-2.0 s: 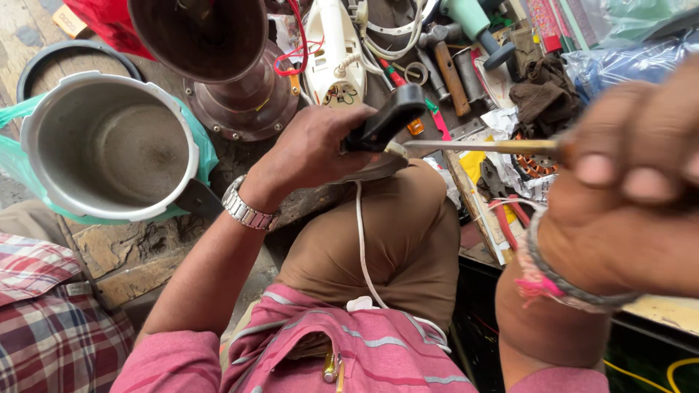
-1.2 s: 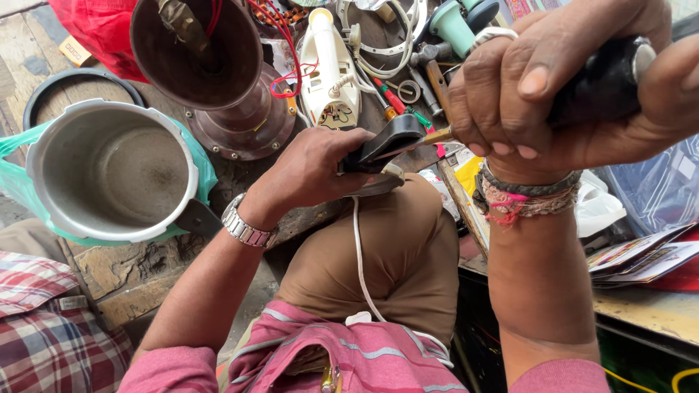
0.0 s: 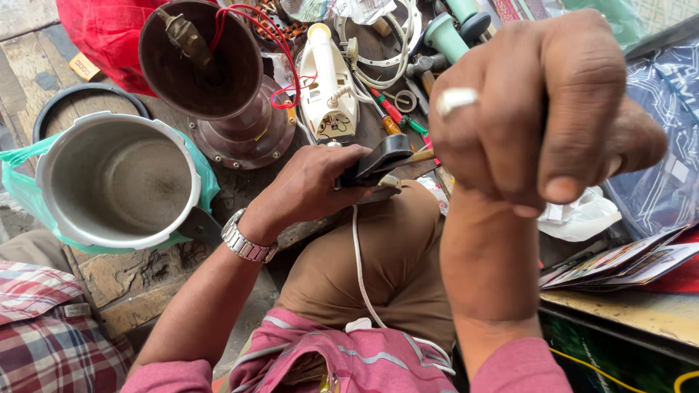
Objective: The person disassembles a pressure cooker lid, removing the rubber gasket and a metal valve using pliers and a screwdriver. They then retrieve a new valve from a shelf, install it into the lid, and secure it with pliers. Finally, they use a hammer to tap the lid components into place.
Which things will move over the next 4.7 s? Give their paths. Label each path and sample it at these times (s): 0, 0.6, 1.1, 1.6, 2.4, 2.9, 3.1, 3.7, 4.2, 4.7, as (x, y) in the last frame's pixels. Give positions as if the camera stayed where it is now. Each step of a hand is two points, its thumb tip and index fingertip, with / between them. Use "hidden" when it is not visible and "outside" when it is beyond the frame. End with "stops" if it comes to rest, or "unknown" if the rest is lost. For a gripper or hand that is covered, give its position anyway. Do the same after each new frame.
metal pressure cooker lid with black handle: (344, 199) (346, 202) (345, 200) (343, 203) (338, 204) (335, 206) (337, 209) (314, 198) (336, 207) (449, 112)
screwdriver with black taped handle: (437, 153) (441, 147) (408, 159) (426, 162) (416, 167) (417, 164) (420, 153) (453, 124) (396, 104) (396, 104)
left hand: (368, 193)/(374, 157) (371, 197)/(369, 164) (368, 200)/(369, 164) (365, 202)/(363, 165) (360, 202)/(360, 168) (358, 201)/(356, 169) (360, 199)/(352, 168) (308, 179)/(323, 172) (402, 189)/(410, 184) (362, 209)/(347, 164)
right hand: (608, 168)/(556, 188) (625, 67)/(506, 98) (565, 137)/(489, 157) (591, 103)/(522, 106) (593, 157)/(525, 178) (567, 116)/(487, 124) (471, 144)/(466, 94) (453, 144)/(469, 142) (394, 264)/(408, 227) (416, 227)/(455, 206)

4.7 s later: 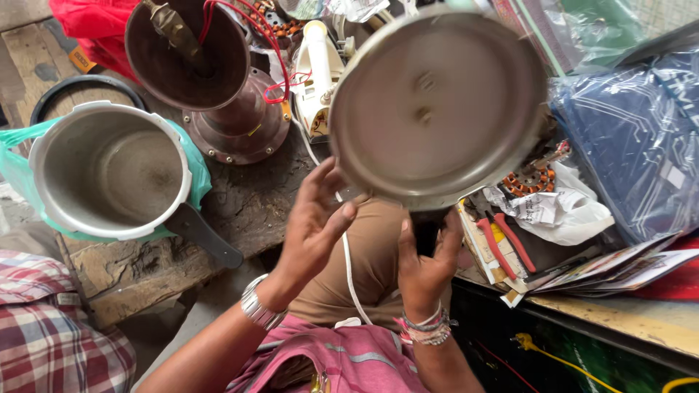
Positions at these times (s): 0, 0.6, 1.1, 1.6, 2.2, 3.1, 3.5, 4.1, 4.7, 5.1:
metal pressure cooker lid with black handle: (437, 109) (494, 129) (472, 146) (480, 134) (352, 118) (350, 203) (340, 206) (345, 167) (385, 152) (386, 155)
red-handled pliers: (494, 231) (494, 231) (494, 231) (494, 231) (494, 231) (494, 231) (496, 219) (526, 219) (385, 214) (378, 212)
small worn metal safety valve: (425, 82) (524, 118) (499, 136) (504, 121) (360, 92) (336, 191) (324, 195) (323, 161) hidden hidden
small metal ring nut: hidden (524, 118) (499, 136) (504, 121) (436, 149) (336, 191) (324, 195) hidden hidden hidden
left hand: (350, 205)/(336, 161) (405, 113)/(416, 90) (392, 130)/(395, 108) (393, 128)/(392, 106) (266, 112)/(291, 103) (315, 189)/(322, 165) (309, 189)/(318, 166) (298, 177)/(303, 136) (334, 167)/(345, 122) (337, 178)/(352, 131)
right hand: (405, 224)/(444, 203) (358, 197)/(381, 177) (353, 205)/(362, 184) (347, 209)/(361, 197) (352, 258)/(350, 239) (404, 263)/(408, 226) (489, 250)/(515, 225) (522, 246)/(516, 241) (393, 265)/(365, 226) (395, 259)/(365, 211)

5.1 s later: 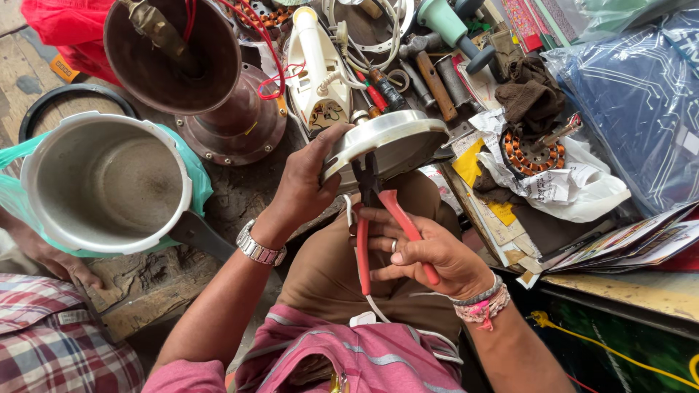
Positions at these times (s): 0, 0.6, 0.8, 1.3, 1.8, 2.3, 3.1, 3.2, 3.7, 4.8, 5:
metal pressure cooker lid with black handle: (384, 148) (379, 149) (376, 154) (377, 149) (378, 150) (379, 143) (380, 151) (384, 154) (343, 139) (355, 185) (355, 184)
red-handled pliers: (379, 213) (376, 214) (367, 219) (378, 216) (370, 214) (379, 214) (376, 216) (372, 222) (491, 222) (495, 211) (495, 211)
small worn metal safety valve: hidden hidden hidden hidden hidden hidden hidden hidden (318, 144) (336, 173) (337, 174)
small metal ring nut: hidden hidden hidden hidden hidden hidden hidden hidden (318, 144) (335, 173) (337, 174)
left hand: (335, 175)/(348, 125) (336, 179)/(349, 129) (334, 179)/(348, 131) (334, 177)/(344, 126) (331, 178)/(345, 126) (331, 177)/(345, 126) (333, 179)/(346, 129) (335, 178)/(347, 131) (298, 163)/(299, 121) (304, 132)/(335, 144) (303, 135)/(332, 144)
right hand: (398, 256)/(366, 208) (404, 259)/(361, 213) (399, 265)/(352, 209) (383, 266)/(371, 208) (407, 247)/(355, 210) (375, 264)/(367, 213) (393, 251)/(355, 221) (373, 261)/(357, 221) (480, 254)/(493, 235) (339, 186)/(332, 177) (334, 182)/(340, 161)

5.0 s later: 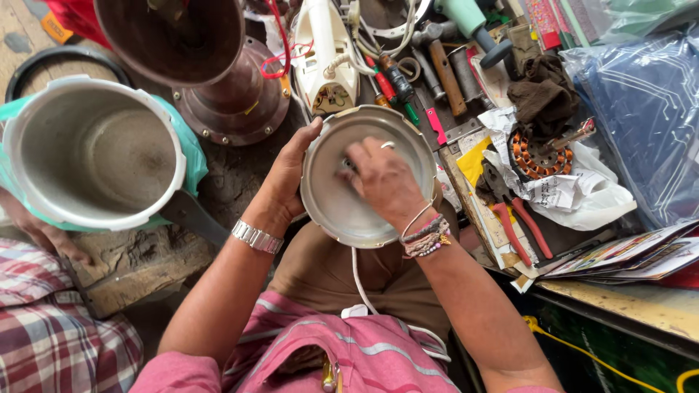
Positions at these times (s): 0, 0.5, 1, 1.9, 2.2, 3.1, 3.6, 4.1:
metal pressure cooker lid with black handle: (367, 177) (365, 180) (363, 179) (367, 175) (369, 177) (365, 178) (347, 176) (368, 155)
small worn metal safety valve: (346, 165) (347, 167) (345, 169) (349, 166) (349, 167) (281, 145) (286, 157) hidden
small metal ring nut: (346, 165) (347, 167) (345, 167) (349, 166) (347, 167) (359, 138) (268, 159) hidden
left hand: (314, 122)/(343, 134) (309, 127)/(342, 136) (305, 127)/(339, 135) (314, 129)/(344, 140) (314, 129)/(344, 140) (253, 133)/(280, 132) (252, 141)/(284, 139) (246, 152)/(260, 151)
right hand: (342, 173)/(350, 152) (367, 164)/(356, 156) (366, 166)/(348, 152) (375, 168)/(361, 161) (364, 169)/(359, 162) (367, 142)/(369, 130) (328, 156)/(322, 131) (496, 211)/(505, 206)

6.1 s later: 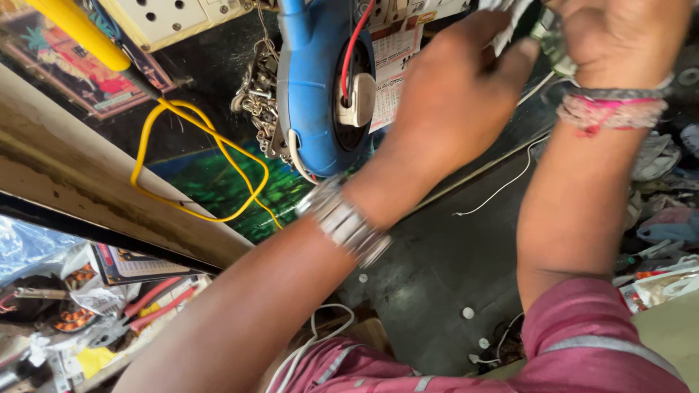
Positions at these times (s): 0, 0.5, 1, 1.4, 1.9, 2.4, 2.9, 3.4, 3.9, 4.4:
small red and white valve packet: hidden hidden (599, 37) (247, 317) outside outside outside outside outside outside
left hand: (528, 43)/(508, 23) outside outside (230, 308)/(238, 288) outside outside outside outside outside outside
right hand: outside outside (586, 27)/(572, 27) (240, 323)/(241, 244) outside outside outside outside outside outside

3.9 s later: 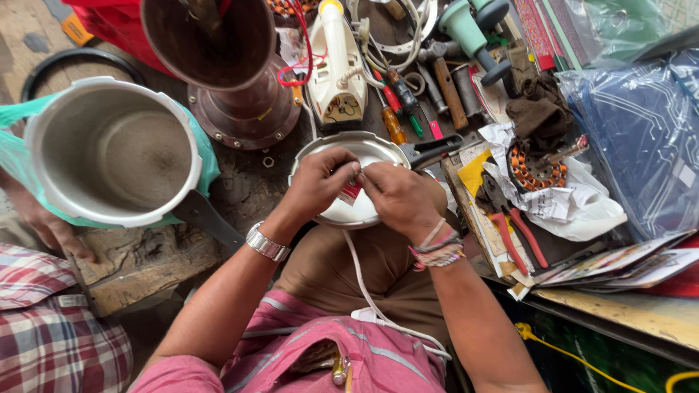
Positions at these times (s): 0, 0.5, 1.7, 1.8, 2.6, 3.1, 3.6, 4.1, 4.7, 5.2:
small red and white valve packet: (351, 190) (325, 178) hidden hidden (229, 215) (229, 215) (229, 215) (229, 215) (229, 215) hidden
small shiny metal safety valve: hidden hidden (320, 163) (314, 165) (331, 152) stops
left hand: (355, 167)/(357, 168) (322, 141)/(324, 148) (267, 202)/(261, 203) (279, 184)/(273, 183) (318, 152)/(332, 155) (321, 157)/(332, 159) (323, 158)/(336, 159) (323, 157)/(336, 158) (321, 156)/(335, 158) (319, 154)/(330, 159)
right hand: (360, 179)/(367, 179) (340, 185)/(337, 180) (318, 168)/(329, 158) (314, 165)/(325, 157) (328, 164)/(335, 146) (328, 164)/(335, 149) (332, 153)/(337, 149) (339, 150)/(337, 149) (337, 154)/(335, 147) (330, 162)/(332, 147)

